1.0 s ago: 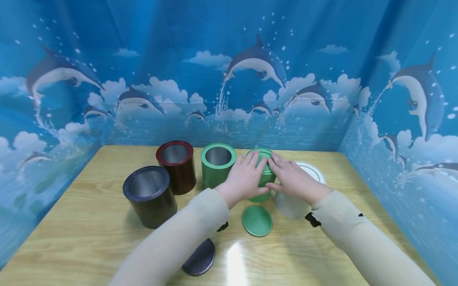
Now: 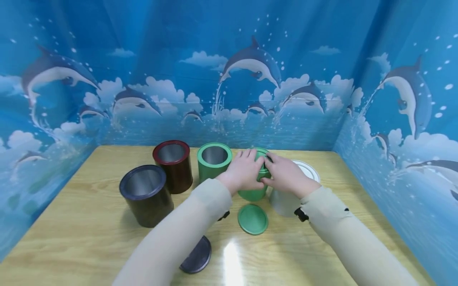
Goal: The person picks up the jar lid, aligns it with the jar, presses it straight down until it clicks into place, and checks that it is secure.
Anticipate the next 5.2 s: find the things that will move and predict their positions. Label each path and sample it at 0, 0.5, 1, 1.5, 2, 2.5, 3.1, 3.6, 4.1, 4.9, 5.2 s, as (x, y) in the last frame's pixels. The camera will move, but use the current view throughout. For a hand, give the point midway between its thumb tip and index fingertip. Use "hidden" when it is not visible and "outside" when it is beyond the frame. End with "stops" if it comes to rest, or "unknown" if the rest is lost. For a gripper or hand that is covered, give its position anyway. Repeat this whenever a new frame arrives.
right hand: (261, 168) (260, 167) (260, 167) (260, 167) (262, 168) (260, 195) (256, 217) (255, 222) stops

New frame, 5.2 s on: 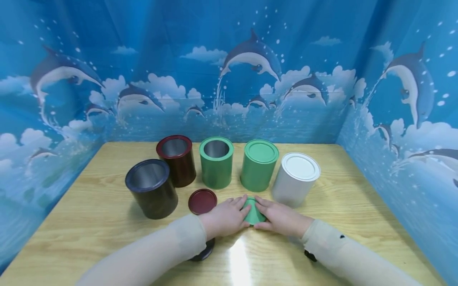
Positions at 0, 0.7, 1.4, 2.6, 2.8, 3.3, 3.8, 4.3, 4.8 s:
green jar lid: (253, 211) (246, 208) (237, 204) (231, 195) (230, 192) (227, 185) (225, 176) (224, 170) (223, 166)
right hand: (253, 215) (247, 210) (238, 208) (232, 199) (232, 196) (229, 189) (228, 181) (226, 175) (224, 170)

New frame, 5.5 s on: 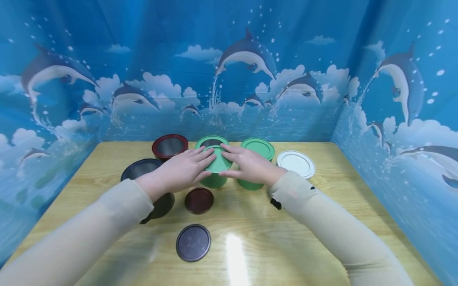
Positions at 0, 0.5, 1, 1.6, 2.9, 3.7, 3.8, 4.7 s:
green jar lid: (218, 160) (216, 159) (215, 158) (212, 154) (212, 147) stops
right hand: (219, 163) (217, 163) (217, 163) (215, 160) (216, 154) (216, 156) (216, 153) (214, 146)

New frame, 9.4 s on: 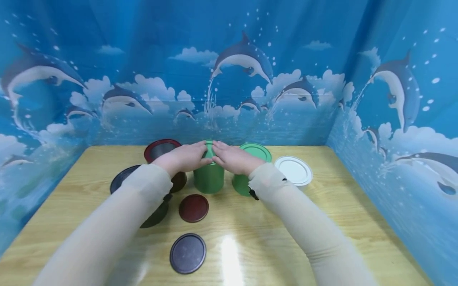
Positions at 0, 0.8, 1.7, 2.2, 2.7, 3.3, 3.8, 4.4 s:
left hand: (210, 152) (210, 153) (212, 152) (210, 153) (203, 158) (203, 162) (203, 169) (210, 172)

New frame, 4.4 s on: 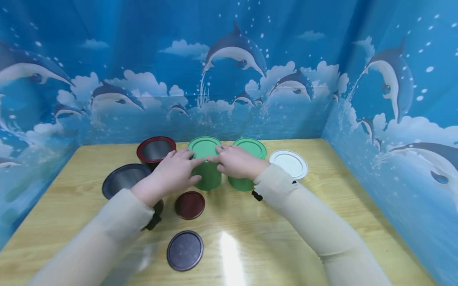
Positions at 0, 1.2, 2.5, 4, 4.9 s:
left hand: (204, 169) (205, 162) (202, 167) (192, 207) (191, 207)
right hand: (211, 162) (211, 152) (204, 165) (201, 203) (194, 205)

